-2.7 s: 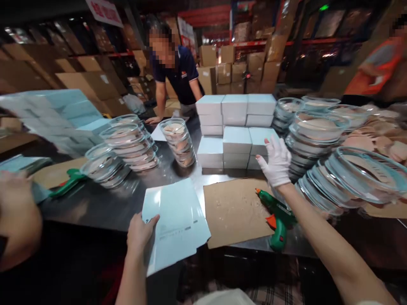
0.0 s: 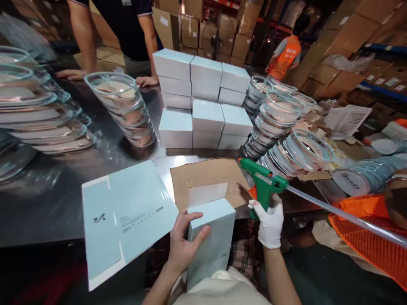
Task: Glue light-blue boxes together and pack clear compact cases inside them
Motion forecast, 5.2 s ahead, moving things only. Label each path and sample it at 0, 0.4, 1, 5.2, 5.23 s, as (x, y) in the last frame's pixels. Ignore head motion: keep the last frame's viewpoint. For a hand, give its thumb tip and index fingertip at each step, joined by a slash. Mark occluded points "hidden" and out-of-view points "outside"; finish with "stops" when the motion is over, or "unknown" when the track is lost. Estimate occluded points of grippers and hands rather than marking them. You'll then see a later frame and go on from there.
green hot glue gun: (265, 183) (258, 228) (255, 211) hidden hidden
light-blue box: (211, 237) (216, 234) (215, 233) (229, 203) (231, 205)
left hand: (205, 225)/(200, 218) (213, 220)/(209, 214) (208, 221)/(203, 215) (235, 226)/(213, 192) (235, 227)/(212, 192)
right hand: (253, 199)/(261, 195) (241, 238)/(244, 233) (245, 222)/(250, 222) unknown

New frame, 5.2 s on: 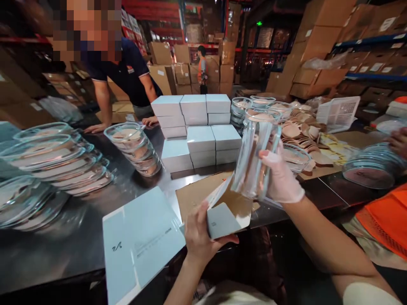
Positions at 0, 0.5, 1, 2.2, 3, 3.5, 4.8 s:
green hot glue gun: hidden (232, 186) (232, 186) hidden (242, 192) (237, 190) (237, 190)
light-blue box: (226, 213) (207, 212) (205, 214) (218, 245) (209, 242) (210, 246) (166, 140)
left hand: (235, 235)/(204, 203) (193, 241)/(176, 216) (198, 237)/(196, 224) (213, 233)/(208, 227) (198, 231)/(193, 226) (196, 231)/(180, 219) (116, 241)/(99, 234)

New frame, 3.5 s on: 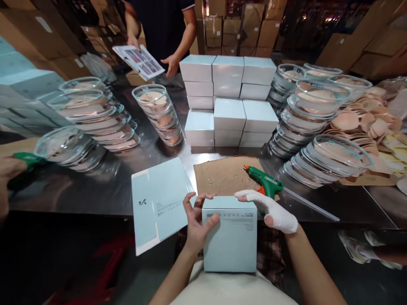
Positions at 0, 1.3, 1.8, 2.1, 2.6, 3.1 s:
light-blue box: (230, 235) (194, 111) (197, 114) stops
light-blue box: (162, 200) (164, 199) (152, 205) (208, 224) (223, 255) (238, 225)
left hand: (216, 214)/(201, 197) (143, 203)/(131, 192) (138, 198)/(124, 196) (194, 217)/(190, 208) (225, 276)/(226, 225) (226, 249)/(210, 216)
right hand: (258, 216)/(237, 200) (204, 127)/(198, 112) (227, 197)/(220, 185) (239, 193)/(235, 181) (251, 248)/(232, 262) (256, 240)/(273, 207)

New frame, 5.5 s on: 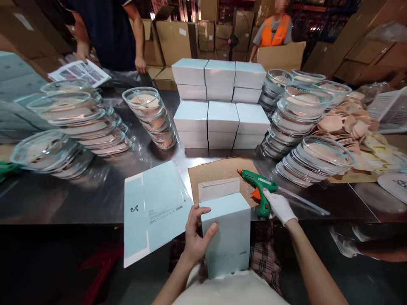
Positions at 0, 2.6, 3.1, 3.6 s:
light-blue box: (226, 233) (246, 197) (242, 206) (223, 193)
bunch of clear compact cases: (324, 155) hidden (305, 164) (222, 200)
left hand: (213, 221)/(208, 212) (238, 218)/(218, 193) (241, 236)/(215, 200) (205, 222)/(192, 196)

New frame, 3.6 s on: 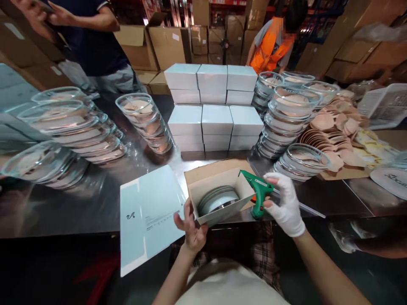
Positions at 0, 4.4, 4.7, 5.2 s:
light-blue box: (219, 195) (226, 214) (227, 205) (225, 209)
left hand: (202, 225)/(188, 199) (210, 210)/(209, 202) (207, 231)/(200, 193) (222, 227)/(213, 195)
right hand: (261, 205)/(261, 178) (244, 202)/(242, 199) (248, 184)/(245, 181) (226, 183)/(221, 177)

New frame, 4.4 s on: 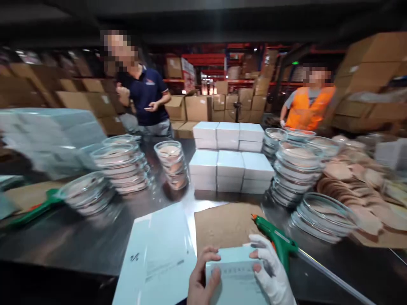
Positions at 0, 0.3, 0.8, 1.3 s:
light-blue box: (234, 276) (236, 263) (233, 269) (231, 233)
left hand: (217, 267)/(216, 256) (211, 299)/(207, 242) (228, 296)/(220, 247) (212, 248)/(202, 225)
right hand: (255, 262)/(252, 257) (258, 237)/(256, 233) (235, 233)/(230, 225) (246, 267)/(234, 267)

